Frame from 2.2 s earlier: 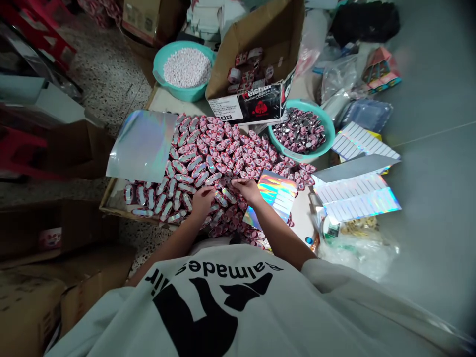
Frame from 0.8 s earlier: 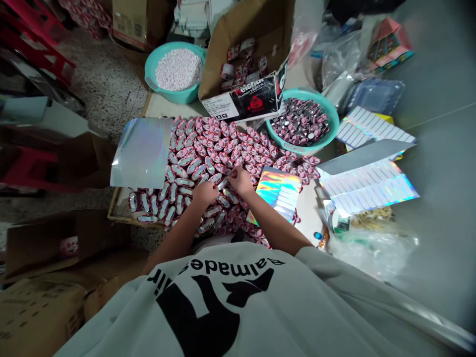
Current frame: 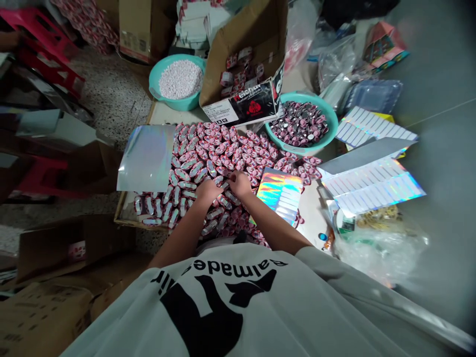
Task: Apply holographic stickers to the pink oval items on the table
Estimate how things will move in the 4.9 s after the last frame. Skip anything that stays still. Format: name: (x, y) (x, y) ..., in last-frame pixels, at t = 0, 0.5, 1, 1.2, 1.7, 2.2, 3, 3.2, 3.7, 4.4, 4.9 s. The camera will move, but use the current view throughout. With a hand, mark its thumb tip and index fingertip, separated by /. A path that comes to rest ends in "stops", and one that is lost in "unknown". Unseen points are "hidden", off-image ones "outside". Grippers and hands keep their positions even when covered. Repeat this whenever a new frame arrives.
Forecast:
partly used holographic sticker sheet: (277, 196) (277, 196) (277, 196) (277, 196) (273, 200) (274, 199) (163, 224) (149, 223) (142, 213) (160, 208) (172, 212)
left hand: (221, 190)/(217, 192) (221, 190)/(216, 190) (219, 191)/(225, 183) (225, 195)/(228, 187) (208, 222)/(215, 211) (199, 228)/(200, 212) (144, 220)/(149, 217) (128, 220)/(135, 216) (115, 213)/(129, 206) (140, 207)/(152, 200) (157, 215)/(168, 207)
right hand: (231, 180)/(229, 179) (232, 180)/(228, 178) (231, 180)/(227, 178) (232, 179)/(228, 178) (274, 181)/(277, 175) (290, 204)/(295, 202) (177, 211)/(173, 206) (155, 210)/(151, 204) (155, 200)/(141, 192) (179, 214)/(169, 202) (196, 217)/(189, 210)

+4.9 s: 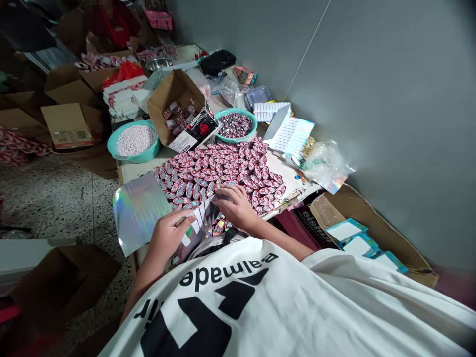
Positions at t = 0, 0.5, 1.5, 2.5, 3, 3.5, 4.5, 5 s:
partly used holographic sticker sheet: (198, 223) (198, 211) (196, 213) stops
small holographic sticker: hidden (217, 204) (240, 207) (237, 207) stops
left hand: (194, 217)/(196, 212) (185, 202)/(183, 200) (242, 210)/(243, 214) (241, 208)/(240, 212) unknown
right hand: (220, 205)/(212, 204) (230, 203)/(227, 205) (244, 199)/(244, 200) (240, 197)/(239, 198) (241, 197)/(237, 195) (241, 197)/(237, 197) (240, 196)/(238, 196) (249, 194)/(247, 195)

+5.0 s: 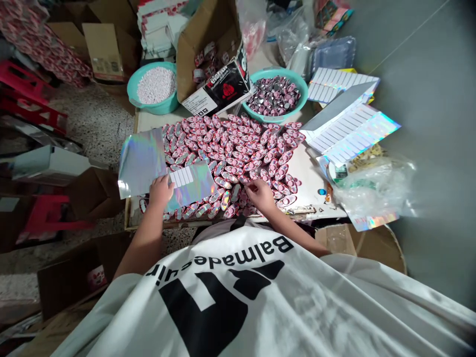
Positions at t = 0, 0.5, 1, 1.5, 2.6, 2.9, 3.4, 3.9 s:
small holographic sticker: hidden hidden hidden hidden (229, 221) (234, 217) (232, 211) (231, 210)
left hand: (173, 183)/(169, 175) (172, 178)/(172, 172) (172, 179)/(172, 175) (169, 182)/(168, 183) (225, 219)/(222, 218) (231, 219)/(228, 218) (228, 214)/(228, 215) (228, 213)/(228, 213)
right hand: (247, 188)/(246, 187) (242, 195)/(242, 196) (225, 228)/(225, 228) (182, 195)/(183, 187) (237, 216)/(239, 216) (239, 211)/(238, 213) (237, 203)/(236, 204) (236, 203)/(235, 203)

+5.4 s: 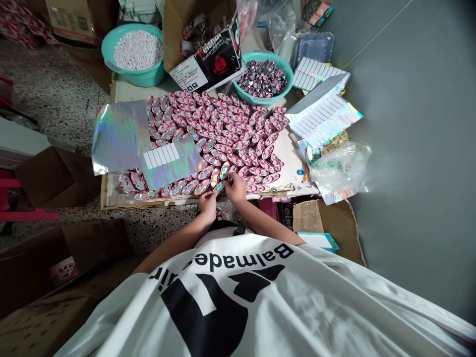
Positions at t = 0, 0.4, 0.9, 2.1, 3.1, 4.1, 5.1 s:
left hand: (214, 191)/(212, 193) (217, 189)/(215, 191) (209, 192)/(211, 197) (148, 160)/(152, 157) (148, 159)/(151, 156) (149, 159)/(152, 157) (145, 168)/(146, 169)
right hand: (226, 181)/(225, 176) (222, 182)/(224, 176) (230, 180)/(226, 177) (166, 173)/(162, 165) stops

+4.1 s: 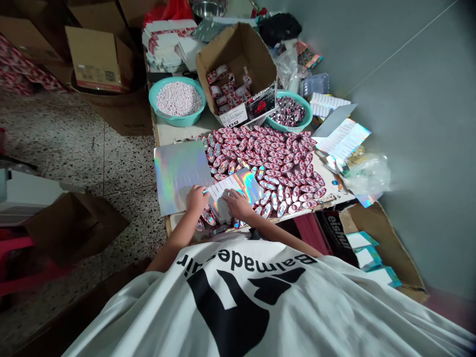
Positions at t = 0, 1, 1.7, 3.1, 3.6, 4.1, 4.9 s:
partly used holographic sticker sheet: (232, 193) (230, 195) (230, 196) (242, 198) stops
small holographic sticker: hidden hidden (234, 216) (306, 216) (304, 205) (314, 203) (297, 209)
left hand: (207, 193)/(208, 191) (213, 203)/(213, 204) (239, 216)/(235, 217) (311, 209)/(293, 209) (307, 199)/(292, 198) (316, 201)/(300, 194) (299, 210)/(288, 210)
right hand: (230, 204)/(222, 197) (228, 205)/(221, 198) (234, 195)/(229, 195) unknown

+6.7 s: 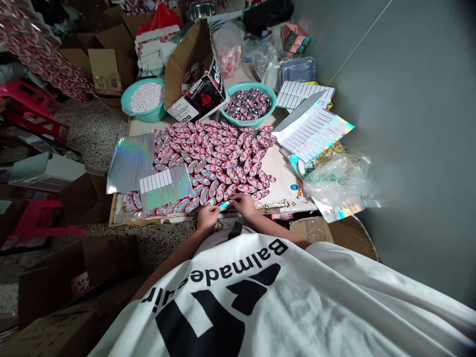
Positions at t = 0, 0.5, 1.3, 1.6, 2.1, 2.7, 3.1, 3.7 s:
partly used holographic sticker sheet: (164, 187) (164, 187) (164, 187) (164, 187) (164, 187) (164, 187) (163, 189) (175, 188)
left hand: (219, 208)/(220, 209) (218, 208)/(218, 207) (217, 209)/(218, 212) (217, 209)/(216, 208) (219, 213)/(227, 207) (225, 217)/(228, 217) (185, 200)/(189, 193) (175, 172)/(179, 170)

